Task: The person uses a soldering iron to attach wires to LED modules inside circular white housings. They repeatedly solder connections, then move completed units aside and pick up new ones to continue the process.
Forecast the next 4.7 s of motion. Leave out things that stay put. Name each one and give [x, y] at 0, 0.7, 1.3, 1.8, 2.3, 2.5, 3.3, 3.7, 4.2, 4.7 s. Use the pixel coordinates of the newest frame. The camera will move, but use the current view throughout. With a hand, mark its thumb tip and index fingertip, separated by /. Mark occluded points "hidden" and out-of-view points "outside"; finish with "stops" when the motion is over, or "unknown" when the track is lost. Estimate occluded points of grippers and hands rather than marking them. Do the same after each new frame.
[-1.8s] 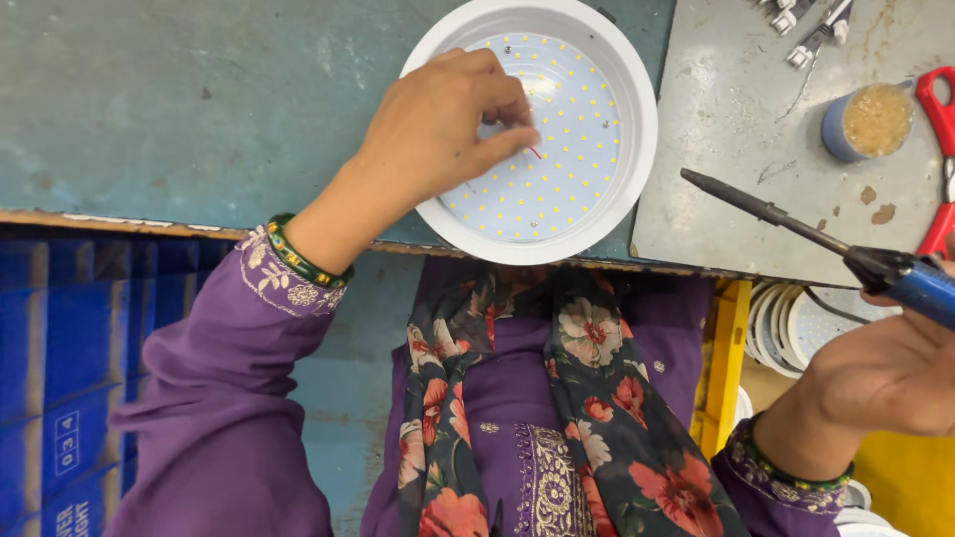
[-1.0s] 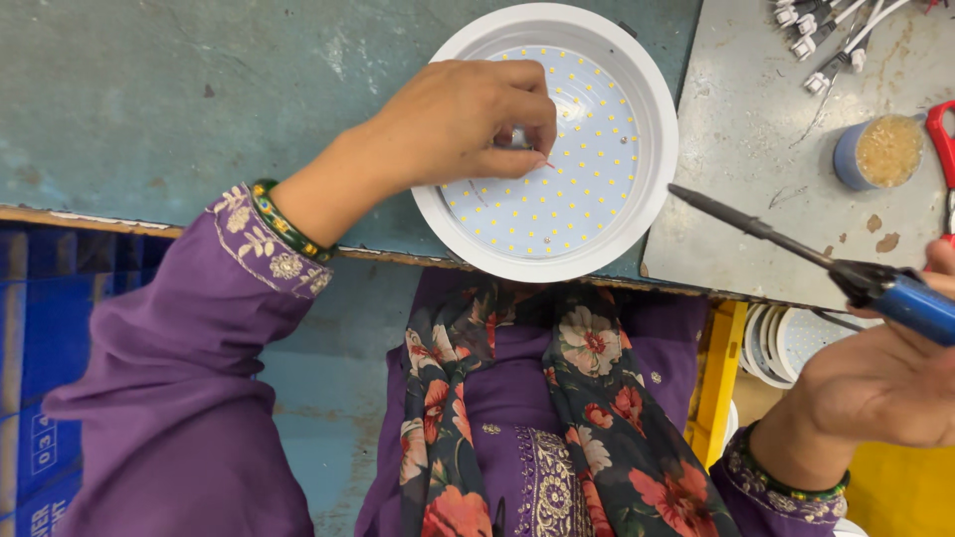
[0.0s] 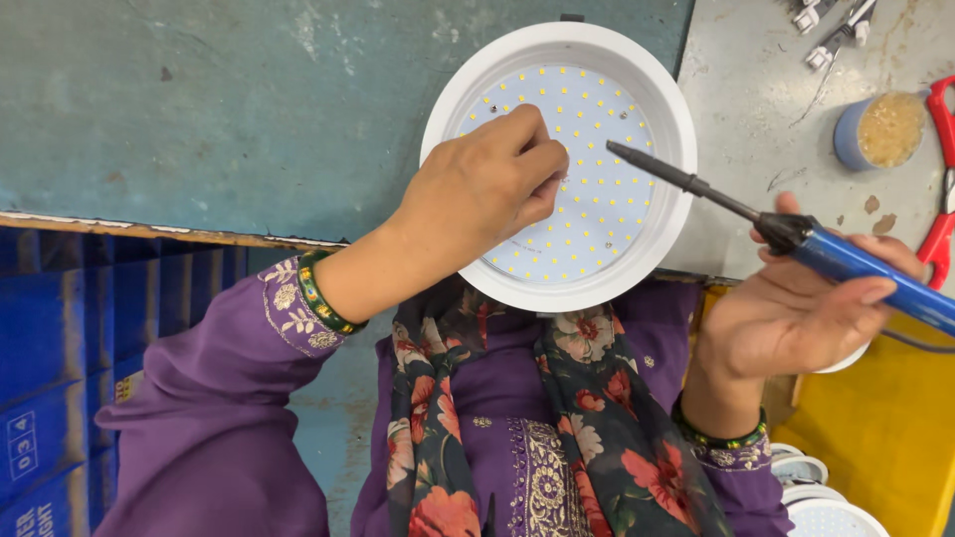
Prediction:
blue soldering iron: [798, 239] [747, 254] [743, 253] [718, 253] [708, 256] [705, 256] stops
right hand: [888, 290]/[879, 249] [817, 307]/[825, 266] [810, 309]/[822, 268] [772, 301]/[804, 262] [755, 306]/[794, 265] [748, 303]/[786, 264] [751, 314]/[785, 270] [742, 309]/[779, 269] stops

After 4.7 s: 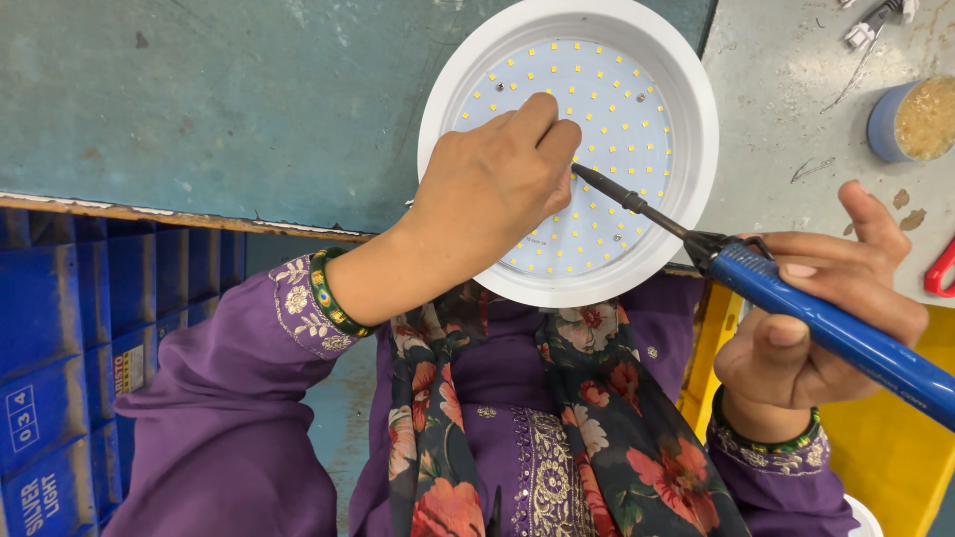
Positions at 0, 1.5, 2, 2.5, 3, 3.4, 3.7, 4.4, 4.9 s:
blue soldering iron: [728, 261] [720, 263] [836, 290] outside [923, 291] [943, 301] [946, 305] outside [942, 277]
round white LED housing: [567, 152] [567, 153] [569, 152] [543, 119] outside hidden hidden hidden hidden
left hand: [555, 154]/[548, 152] [557, 163]/[547, 152] [561, 154]/[548, 147] [498, 248]/[518, 232] outside outside unknown
right hand: [771, 326]/[818, 278] [753, 322]/[781, 286] [938, 360]/[926, 301] outside/[941, 305] outside outside outside outside outside/[931, 303]

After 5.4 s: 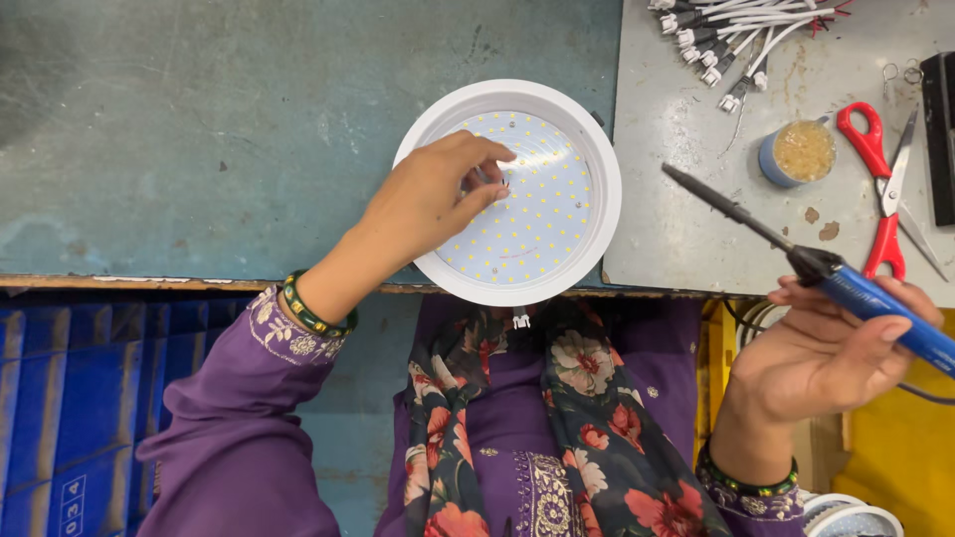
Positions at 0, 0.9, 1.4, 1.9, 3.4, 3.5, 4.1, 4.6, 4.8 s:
blue soldering iron: [828, 274] [798, 271] [830, 261] [815, 277] [711, 283] [705, 275] [684, 272] stops
round white LED housing: [507, 192] [514, 195] [561, 198] [525, 212] [529, 223] stops
left hand: [502, 193]/[503, 166] [516, 200]/[507, 189] [558, 199]/[554, 191] [527, 230]/[524, 210] [520, 253]/[522, 238] [520, 254]/[523, 236] [518, 253]/[522, 238] stops
right hand: [897, 336]/[879, 292] [871, 331]/[871, 291] [906, 325]/[882, 276] [909, 338]/[896, 293] [778, 315]/[784, 279] [774, 308]/[778, 274] [751, 298]/[753, 266] stops

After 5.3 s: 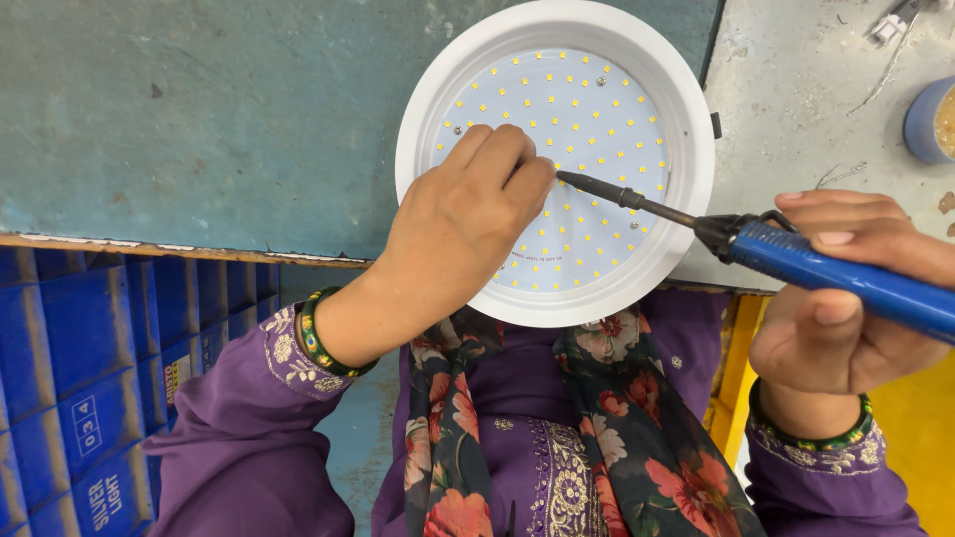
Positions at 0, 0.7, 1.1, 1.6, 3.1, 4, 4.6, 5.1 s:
blue soldering iron: [746, 242] [776, 251] [846, 265] [934, 270] [922, 284] [905, 304] [831, 284] [748, 265]
round white LED housing: [555, 164] [553, 165] [553, 162] [436, 135] [526, 167] [532, 161] [540, 170] [541, 175]
left hand: [534, 190]/[534, 177] [533, 191]/[531, 183] [465, 302]/[519, 196] [552, 275]/[520, 243] [500, 199]/[489, 108] [520, 186]/[529, 170] [518, 196]/[518, 187] [495, 199]/[513, 188]
right hand: [837, 297]/[852, 240] [890, 325]/[857, 252] outside/[900, 271] outside/[947, 287] outside/[949, 294] outside/[948, 299] [925, 372]/[856, 277] [866, 344]/[812, 269]

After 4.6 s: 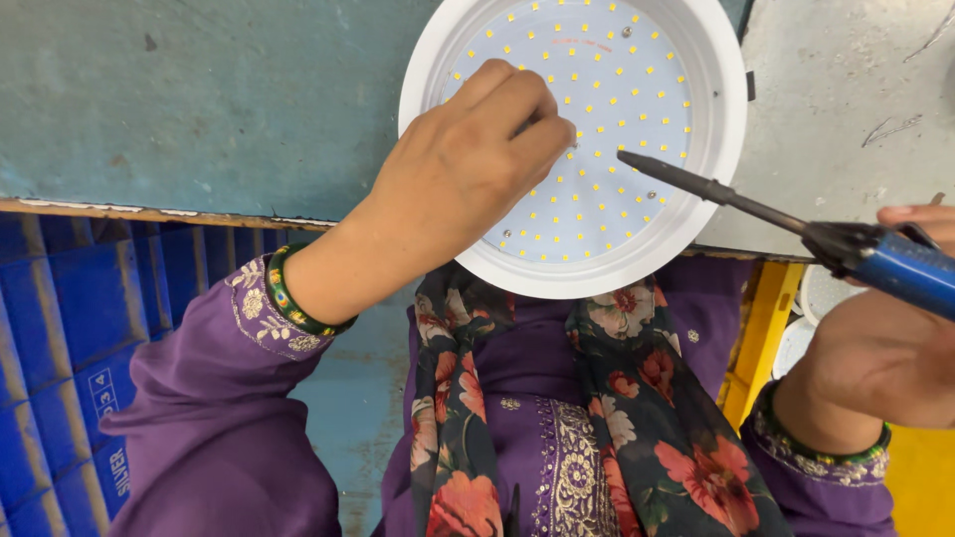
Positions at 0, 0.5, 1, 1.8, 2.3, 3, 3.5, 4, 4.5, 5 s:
blue soldering iron: [865, 255] [790, 231] [779, 228] [781, 232] [760, 226] outside outside outside [930, 277] outside
round white LED housing: [573, 127] [572, 132] [570, 132] [564, 132] [559, 132] [547, 110] outside outside hidden hidden
left hand: [549, 154]/[551, 143] [524, 157]/[545, 145] [524, 158]/[545, 147] [527, 156]/[540, 143] [527, 157]/[534, 148] [524, 174]/[552, 118] [387, 17]/[399, 13] outside unknown
right hand: outside/[892, 250] [915, 312]/[858, 236] [900, 302]/[852, 233] [885, 300]/[848, 238] [880, 301]/[852, 242] [906, 320]/[887, 264] outside/[937, 250] outside outside outside

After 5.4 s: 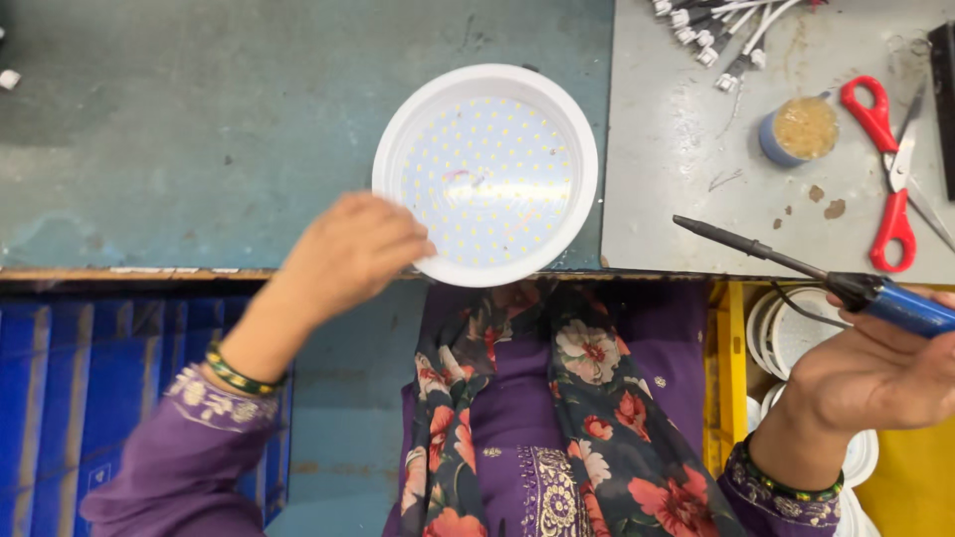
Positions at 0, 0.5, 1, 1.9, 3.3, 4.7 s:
blue soldering iron: [871, 295] [867, 324] [854, 320] [686, 140] [641, 169] [694, 200]
round white LED housing: [485, 175] [489, 186] [482, 189] [501, 210] [484, 218] [488, 214]
left hand: [408, 258]/[430, 241] [449, 194]/[446, 185] [465, 172]/[468, 172] [507, 341]/[513, 298] [479, 218]/[472, 211] [490, 224]/[479, 211]
right hand: [954, 355]/[897, 309] [930, 391]/[851, 342] [916, 387]/[843, 337] [729, 188]/[714, 155] [686, 211]/[667, 171] [737, 246]/[723, 211]

